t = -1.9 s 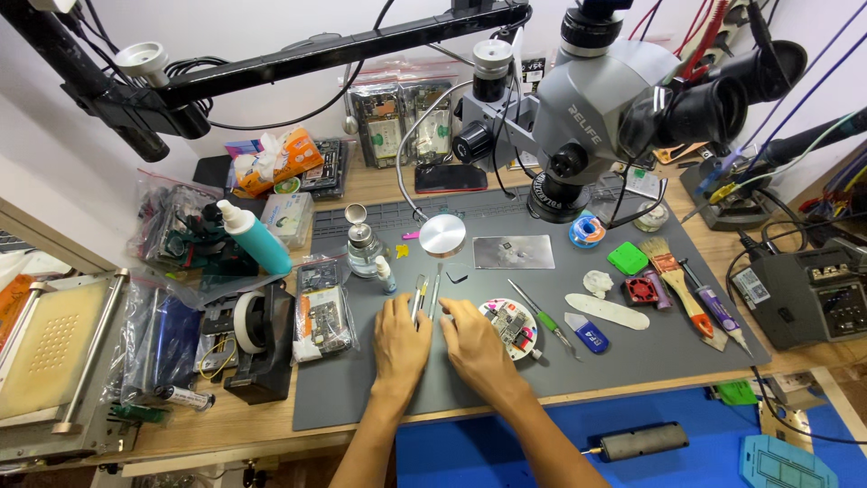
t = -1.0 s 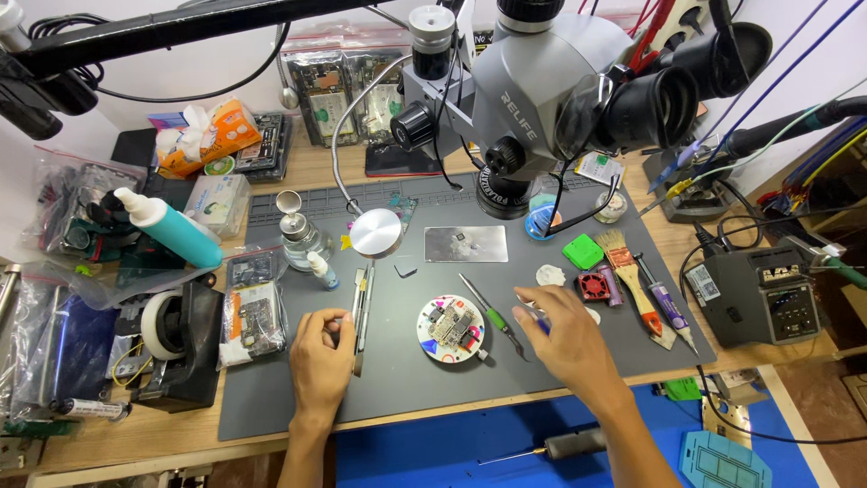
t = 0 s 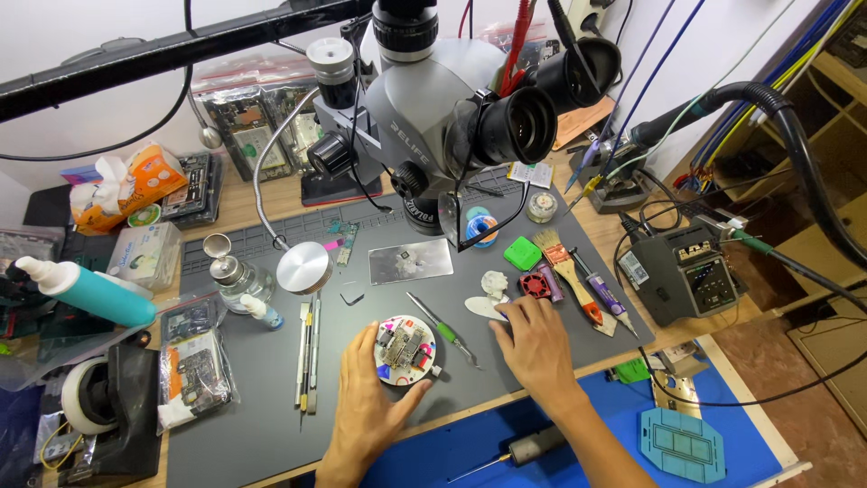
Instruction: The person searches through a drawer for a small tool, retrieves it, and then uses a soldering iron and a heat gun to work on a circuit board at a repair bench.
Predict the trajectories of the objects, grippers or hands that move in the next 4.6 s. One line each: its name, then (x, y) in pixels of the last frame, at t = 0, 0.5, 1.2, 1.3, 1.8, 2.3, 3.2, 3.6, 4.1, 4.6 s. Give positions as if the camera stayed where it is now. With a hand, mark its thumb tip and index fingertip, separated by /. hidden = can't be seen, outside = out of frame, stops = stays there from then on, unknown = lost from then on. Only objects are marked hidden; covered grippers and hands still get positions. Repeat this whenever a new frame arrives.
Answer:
left hand: (426, 383)/(375, 324) (417, 386)/(372, 323) (423, 356)/(395, 316) (448, 331)/(452, 310) outside outside outside outside outside outside
right hand: (494, 323)/(499, 309) (489, 317)/(485, 310) (503, 312)/(499, 301) (522, 285)/(519, 274) (854, 11)/outside outside outside outside outside outside

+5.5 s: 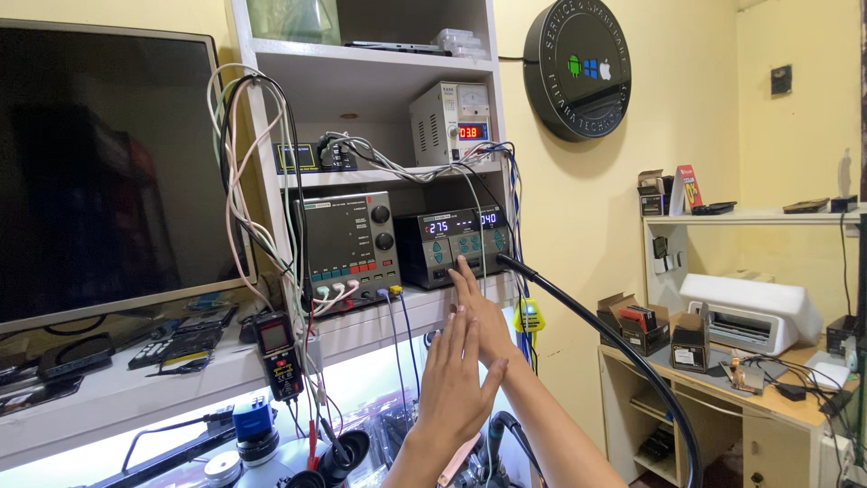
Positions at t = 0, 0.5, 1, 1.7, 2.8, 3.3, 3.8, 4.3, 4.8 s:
left hand: (504, 356)/(475, 313) outside outside outside outside outside outside outside outside
right hand: (454, 312)/(452, 270) (436, 483)/(433, 467) outside outside outside outside outside outside outside

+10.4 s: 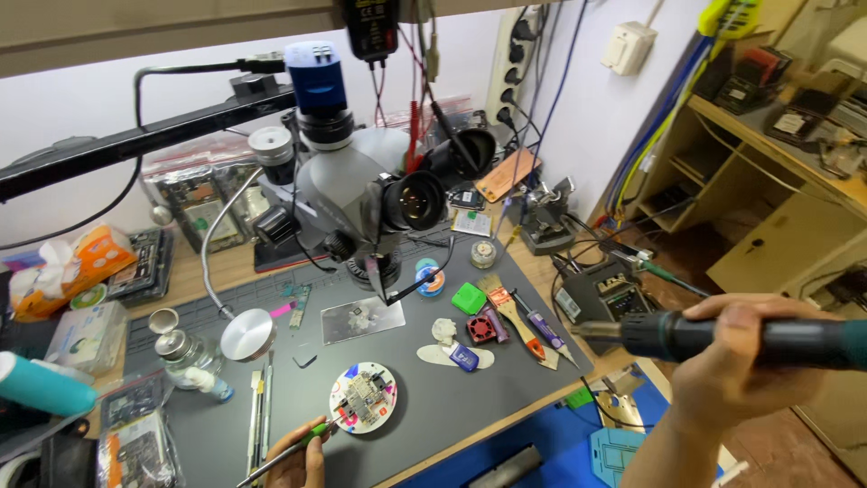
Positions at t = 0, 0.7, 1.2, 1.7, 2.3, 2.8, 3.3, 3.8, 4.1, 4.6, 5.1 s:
black and teal hot air gun: (732, 339) (752, 392) (705, 433) (461, 378) (413, 362) (416, 362) stops
right hand: (756, 307)/(771, 317) (711, 363)/(727, 362) (662, 410)/(676, 401) (440, 368)/(456, 359) (390, 358)/(402, 349) (393, 358)/(406, 348) stops

